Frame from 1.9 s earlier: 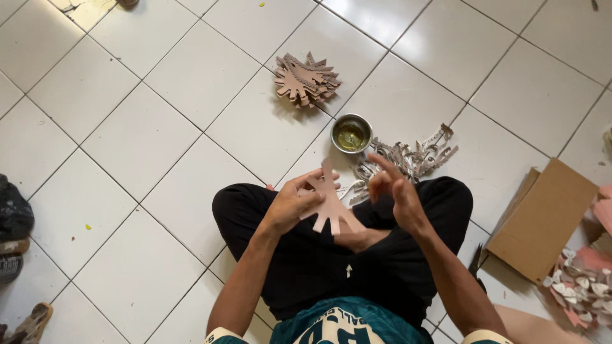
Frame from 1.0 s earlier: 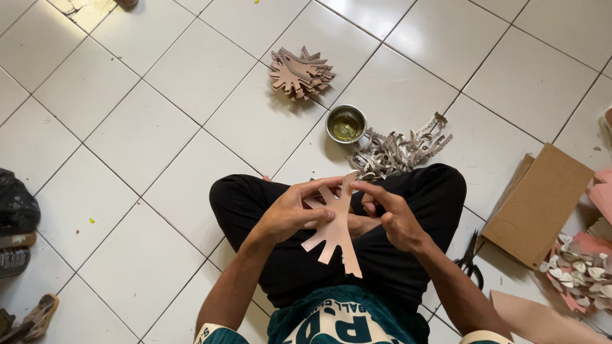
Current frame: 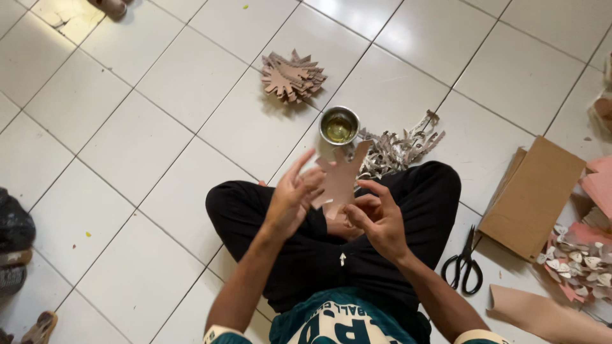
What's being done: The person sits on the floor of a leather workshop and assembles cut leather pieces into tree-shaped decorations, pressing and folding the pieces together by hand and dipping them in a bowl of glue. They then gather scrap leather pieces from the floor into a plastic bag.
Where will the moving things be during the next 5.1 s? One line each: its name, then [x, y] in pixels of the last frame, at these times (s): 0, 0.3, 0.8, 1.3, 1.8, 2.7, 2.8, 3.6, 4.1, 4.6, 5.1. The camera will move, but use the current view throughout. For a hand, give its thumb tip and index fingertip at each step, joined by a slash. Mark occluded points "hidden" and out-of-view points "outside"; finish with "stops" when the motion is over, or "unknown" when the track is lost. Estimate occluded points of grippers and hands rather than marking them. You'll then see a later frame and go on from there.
tan branch-shaped leather cutout: [339, 179] [332, 180] [334, 183] [334, 180] [329, 166] [328, 164] [330, 165] [321, 157] [293, 148] [299, 160] [302, 163]
left hand: [318, 180]/[318, 154] [321, 191]/[322, 173] [323, 193]/[325, 176] [323, 193]/[325, 171] [329, 191]/[334, 184] [324, 191]/[331, 186] [324, 191]/[331, 185] [318, 183]/[324, 177] [298, 158]/[301, 153] [295, 165]/[294, 158] [293, 163]/[292, 156]
right hand: [351, 213]/[357, 185] [356, 199]/[359, 169] [358, 204]/[350, 187] [360, 199]/[349, 184] [349, 206]/[352, 174] [359, 211]/[346, 201] [357, 205]/[348, 189] [352, 221]/[338, 209] [423, 165]/[447, 147] [405, 141]/[436, 113] [343, 177]/[333, 146]

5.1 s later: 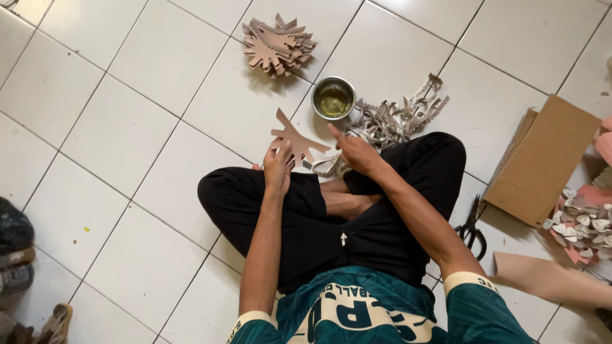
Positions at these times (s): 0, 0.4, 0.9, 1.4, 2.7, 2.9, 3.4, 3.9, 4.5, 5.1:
right hand: [341, 154]/[327, 122] [335, 151]/[333, 113] [362, 125]/[381, 91] [417, 97]/[447, 70] [331, 149]/[329, 120] [331, 142]/[333, 112] [339, 143]/[346, 112] [349, 142]/[361, 112] [365, 129]/[376, 103] [374, 127]/[395, 96]

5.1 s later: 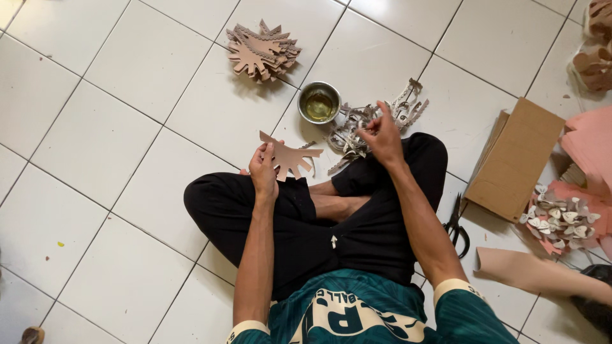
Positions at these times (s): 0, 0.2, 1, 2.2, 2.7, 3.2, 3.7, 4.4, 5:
tan branch-shaped leather cutout: [288, 158] [287, 158] [290, 158] [319, 184] [332, 192] [333, 191] [333, 193] [330, 179] [330, 178]
narrow scalloped leather trim strip: hidden hidden [349, 141] [323, 168] [338, 176] [334, 173] [333, 172] [326, 155] [324, 155]
left hand: [269, 145]/[275, 144] [269, 144]/[275, 143] [270, 144]/[277, 143] [308, 156]/[300, 148] [322, 161]/[313, 146] [324, 160]/[324, 150] [322, 157]/[327, 152] [319, 151]/[322, 144] [315, 151]/[319, 144]
right hand: [359, 132]/[378, 102] [342, 158]/[339, 120] [361, 132]/[392, 99] [329, 150]/[342, 107] [352, 163]/[364, 122] [339, 170]/[350, 133] [336, 170]/[350, 131] [331, 164]/[343, 122] [329, 158]/[340, 121]

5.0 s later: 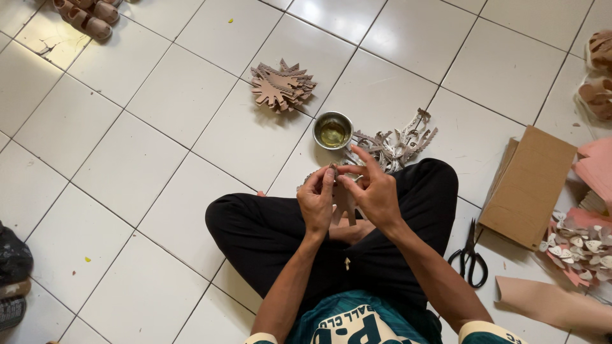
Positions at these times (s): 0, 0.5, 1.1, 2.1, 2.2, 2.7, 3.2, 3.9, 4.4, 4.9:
tan branch-shaped leather cutout: [343, 198] [345, 197] [343, 194] [332, 183] [331, 181] [334, 185] stops
narrow scalloped leather trim strip: [338, 176] [340, 175] [340, 172] [329, 164] [328, 162] [332, 165] [335, 167] [335, 168] [333, 171] [333, 173]
left hand: [330, 172]/[333, 166] [334, 174]/[336, 166] [330, 167]/[335, 161] [325, 162]/[325, 154] [320, 162]/[320, 153] [320, 164]/[320, 155] [329, 169]/[330, 160] [329, 172]/[324, 161] [329, 176]/[318, 164] [328, 178]/[317, 168]
right hand: [342, 178]/[353, 144] [345, 175]/[354, 142] [343, 176]/[353, 145] [336, 170]/[344, 140] [337, 172]/[346, 143] [342, 174]/[349, 143] [342, 174]/[350, 140] [351, 176]/[365, 140] [368, 166]/[387, 137] [371, 162]/[391, 134]

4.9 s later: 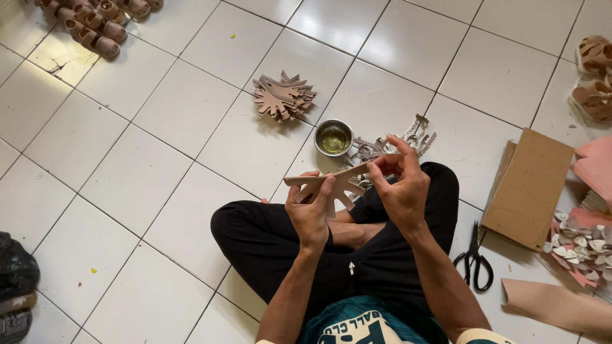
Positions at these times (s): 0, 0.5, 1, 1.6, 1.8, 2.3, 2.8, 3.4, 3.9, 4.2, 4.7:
tan branch-shaped leather cutout: [338, 185] [338, 185] [339, 185] [344, 183] [342, 186] [344, 188] [343, 187] [345, 192] stops
narrow scalloped leather trim strip: [334, 177] [333, 177] [333, 176] [344, 174] [342, 176] [343, 177] [346, 178] [348, 182] [350, 183] [349, 185] [345, 185]
left hand: [329, 182]/[319, 172] [328, 184]/[317, 176] [329, 181]/[317, 173] [338, 181]/[329, 166] [332, 177]/[336, 174] [330, 177]/[333, 169] [324, 174]/[326, 165] [311, 167]/[319, 160] [344, 188]/[341, 179] [342, 190]/[338, 182] [337, 191]/[332, 182]
right hand: [371, 165]/[389, 138] [357, 168]/[373, 141] [365, 167]/[381, 140] [354, 175]/[370, 148] [355, 177]/[368, 152] [357, 179]/[372, 157] [361, 179]/[375, 159] [362, 182]/[375, 162] [359, 183]/[376, 160] [367, 179]/[382, 158] [377, 174]/[392, 155]

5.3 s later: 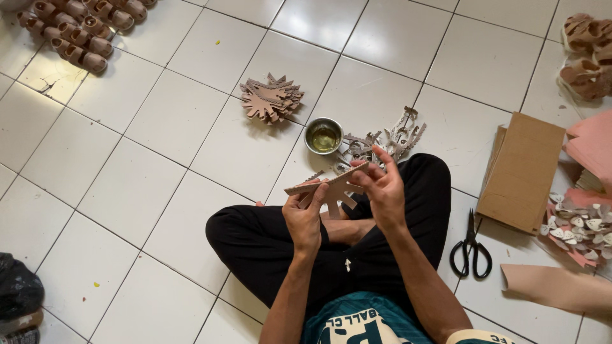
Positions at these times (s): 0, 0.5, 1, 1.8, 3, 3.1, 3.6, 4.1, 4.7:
tan branch-shaped leather cutout: [335, 189] [336, 185] [322, 169] [333, 189] [333, 188] [334, 191] [336, 208] [339, 210] [345, 176]
narrow scalloped leather trim strip: [332, 182] [334, 175] [336, 168] [345, 194] [345, 194] [345, 197] [349, 201] [350, 205] [347, 165]
left hand: [324, 188]/[319, 180] [329, 187]/[317, 176] [323, 176]/[317, 161] [342, 198]/[337, 187] [340, 196]/[332, 186] [341, 199]/[333, 189] [337, 196]/[336, 179] [352, 192]/[353, 193] [326, 170]/[335, 158]
right hand: [359, 173]/[374, 148] [371, 165]/[380, 152] [345, 185]/[352, 161] [355, 177]/[367, 152] [351, 179]/[363, 155] [357, 175]/[369, 152] [355, 174]/[364, 148] [355, 177]/[366, 142] [358, 177]/[374, 148]

